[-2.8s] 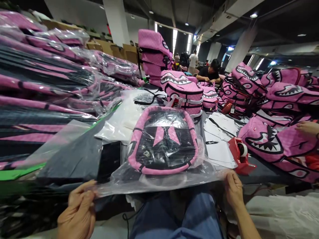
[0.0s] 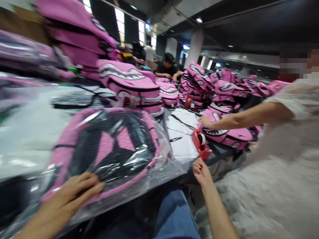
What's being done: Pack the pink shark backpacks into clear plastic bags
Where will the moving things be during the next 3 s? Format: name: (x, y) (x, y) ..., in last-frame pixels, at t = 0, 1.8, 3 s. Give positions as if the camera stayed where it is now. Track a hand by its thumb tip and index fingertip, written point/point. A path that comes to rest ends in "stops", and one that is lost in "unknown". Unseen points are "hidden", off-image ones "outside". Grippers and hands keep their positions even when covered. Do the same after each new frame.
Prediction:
pink shark backpack: (107, 149) (119, 149) (114, 146)
clear plastic bag: (110, 159) (113, 160) (101, 160)
left hand: (101, 184)/(102, 189) (68, 194)/(62, 204) (69, 194)/(61, 204)
right hand: (200, 153)/(203, 163) (209, 146)/(210, 150) (74, 222)/(97, 208)

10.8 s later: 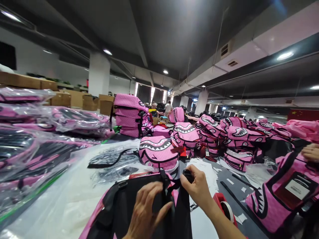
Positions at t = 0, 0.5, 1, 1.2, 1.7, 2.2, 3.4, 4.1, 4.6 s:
pink shark backpack: (140, 212) (134, 233) (139, 222) (141, 224) (136, 230) (135, 228) outside outside outside
left hand: (165, 192)/(166, 183) outside unknown
right hand: (177, 175)/(181, 178) (160, 174)/(166, 171) (156, 188)/(155, 174) (158, 191)/(156, 179) (159, 210)/(155, 199) (150, 190)/(153, 185) (139, 238)/(139, 220) outside outside

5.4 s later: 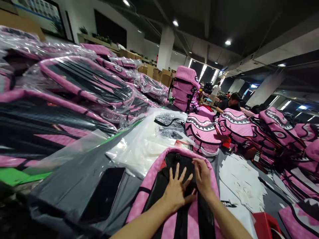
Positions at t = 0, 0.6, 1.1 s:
pink shark backpack: (177, 196) (177, 181) (172, 180)
left hand: (195, 198)/(193, 176) (188, 195)/(192, 179) (191, 199)/(193, 175)
right hand: (194, 163)/(190, 160) (167, 142)/(169, 142) (182, 121)/(183, 125)

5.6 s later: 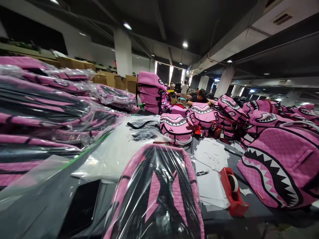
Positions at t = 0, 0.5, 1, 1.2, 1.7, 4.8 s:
clear plastic bag: hidden (140, 177) (137, 188) (136, 185) (137, 187) (145, 197)

